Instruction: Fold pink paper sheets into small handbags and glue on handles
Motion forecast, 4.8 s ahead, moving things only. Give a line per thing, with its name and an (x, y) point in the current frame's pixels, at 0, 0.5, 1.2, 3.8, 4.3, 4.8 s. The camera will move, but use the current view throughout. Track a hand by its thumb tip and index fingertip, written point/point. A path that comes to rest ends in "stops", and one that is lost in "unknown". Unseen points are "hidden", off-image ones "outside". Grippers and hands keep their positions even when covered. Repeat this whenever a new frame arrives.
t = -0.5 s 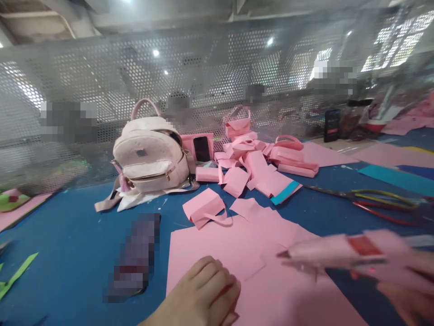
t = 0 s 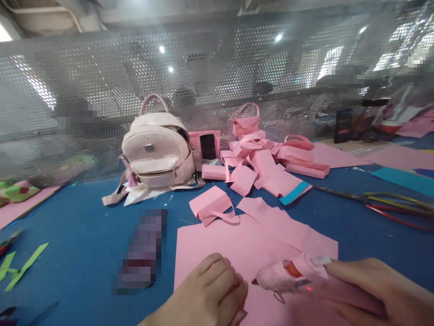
pink hot glue gun: hidden (293, 269) (289, 262) hidden hidden (395, 217)

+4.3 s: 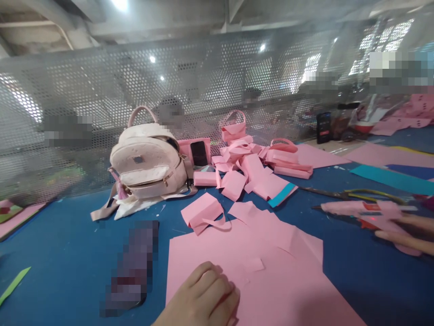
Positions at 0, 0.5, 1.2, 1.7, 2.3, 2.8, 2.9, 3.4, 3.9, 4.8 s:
left hand: (235, 299)/(241, 290) (236, 302)/(242, 294) (229, 279)/(239, 285) (228, 278)/(239, 285) (231, 275)/(241, 282) (231, 273)/(241, 279) (230, 272)/(241, 278) (231, 274)/(242, 281) stops

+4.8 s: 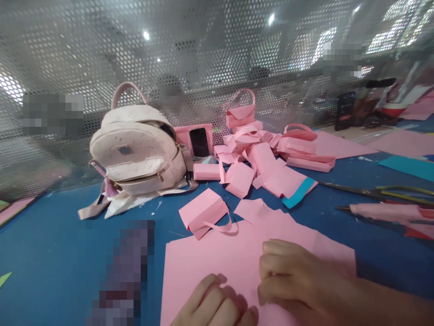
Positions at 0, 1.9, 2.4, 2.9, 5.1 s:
folded pink paper strip: (260, 308) (255, 307) (251, 314) (258, 313) (260, 319)
right hand: (266, 295)/(268, 309) outside/(256, 293) (268, 321)/(261, 290) (264, 321)/(265, 309) outside/(262, 324)

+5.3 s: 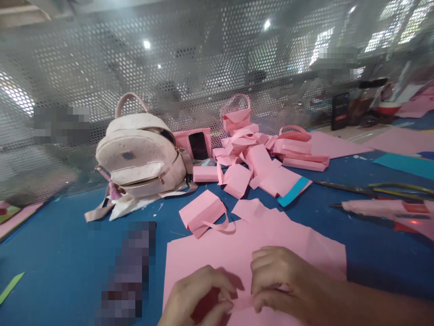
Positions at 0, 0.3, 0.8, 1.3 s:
folded pink paper strip: (244, 301) (242, 288) (235, 281) (238, 285)
left hand: (236, 302)/(239, 303) (215, 277)/(228, 283) (211, 268)/(215, 267) (214, 270)/(218, 276)
right hand: (248, 299)/(256, 319) (249, 292)/(266, 309) (254, 286)/(271, 310) (256, 286)/(273, 316)

